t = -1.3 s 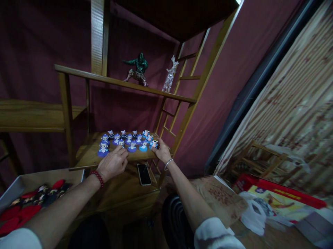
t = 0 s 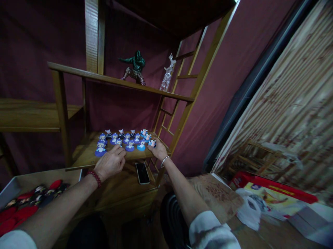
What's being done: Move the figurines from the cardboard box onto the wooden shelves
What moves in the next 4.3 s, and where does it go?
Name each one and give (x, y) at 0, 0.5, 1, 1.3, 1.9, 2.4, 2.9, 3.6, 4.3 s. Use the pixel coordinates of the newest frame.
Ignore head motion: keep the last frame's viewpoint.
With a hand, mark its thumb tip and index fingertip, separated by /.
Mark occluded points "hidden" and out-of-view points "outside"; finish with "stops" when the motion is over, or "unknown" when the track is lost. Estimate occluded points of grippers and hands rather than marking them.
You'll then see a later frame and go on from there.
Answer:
left hand: (123, 156)/(125, 159) (119, 161)/(126, 158) (92, 190)/(105, 180) (75, 201)/(87, 191) (40, 226)/(56, 215) (35, 236)/(53, 219) (28, 231)/(50, 207) (10, 217)/(20, 211) (22, 209)/(27, 206)
right hand: (149, 146)/(152, 139) (157, 151)/(160, 144) (122, 196)/(119, 188) (89, 213)/(81, 207) (53, 225)/(43, 226) (52, 225)/(43, 228) (47, 217)/(41, 214) (40, 209)/(39, 204) (43, 205)/(47, 197)

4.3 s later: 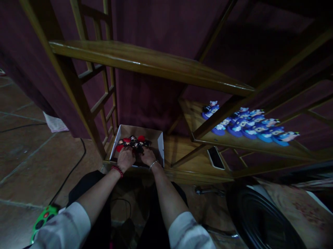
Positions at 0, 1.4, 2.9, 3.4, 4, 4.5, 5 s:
left hand: (132, 153)/(133, 152) (133, 155)/(137, 153) (135, 157)/(138, 156) (135, 157)/(139, 155) (135, 157)/(139, 155) (136, 157)/(141, 157) (139, 152)/(142, 145)
right hand: (141, 154)/(140, 149) (142, 150)/(141, 147) (146, 154)/(141, 152) (146, 154)/(142, 153) (144, 147)/(143, 142) (144, 145)/(143, 143) unknown

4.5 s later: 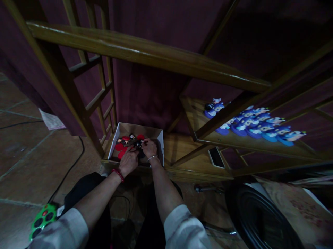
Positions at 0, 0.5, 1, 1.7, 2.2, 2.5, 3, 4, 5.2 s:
small black-haired figurine in black and red: (143, 145) (143, 144) (150, 148) (150, 151) (149, 152) (149, 152) (149, 152) (149, 150) (151, 144)
left hand: (135, 157)/(141, 156) (138, 151)/(142, 144) (143, 152)/(148, 149) (139, 158)/(140, 153) (137, 157)/(139, 154) (139, 157)/(141, 152) (143, 156)/(146, 152) (145, 153)/(146, 149) (144, 149)/(146, 141)

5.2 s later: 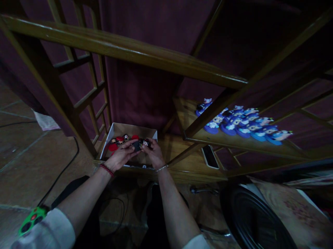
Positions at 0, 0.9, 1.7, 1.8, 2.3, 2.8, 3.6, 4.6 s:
right hand: (142, 145)/(146, 140) (140, 146)/(143, 140) (140, 146)/(142, 140) (140, 146)/(142, 140) (140, 146)/(142, 139) (140, 146)/(141, 141) (140, 147)/(140, 143) (135, 150)/(134, 145)

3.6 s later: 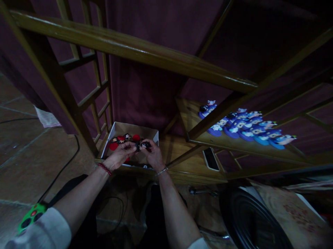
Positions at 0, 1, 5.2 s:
small black-haired figurine in black and red: (144, 146) (139, 148) (138, 154)
left hand: (137, 149)/(136, 146) (132, 149)/(131, 148) (132, 156)/(136, 156)
right hand: (141, 148)/(142, 143) (137, 150)/(135, 146) (140, 157)/(138, 152)

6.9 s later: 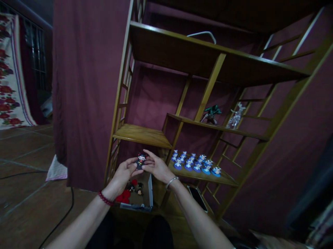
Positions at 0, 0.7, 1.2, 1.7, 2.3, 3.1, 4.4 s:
small black-haired figurine in black and red: (140, 161) (144, 138) (144, 131) (138, 124) (133, 122) stops
left hand: (138, 164)/(140, 158) (141, 143)/(141, 139) (144, 136)/(143, 131) (134, 130)/(136, 125) (137, 132)/(133, 130) (136, 130)/(131, 129) (132, 128)/(131, 129)
right hand: (142, 168)/(143, 150) (143, 147)/(145, 131) (143, 138)/(145, 125) (136, 130)/(139, 118) (132, 128)/(134, 117) (129, 128)/(132, 119) (133, 128)/(136, 121)

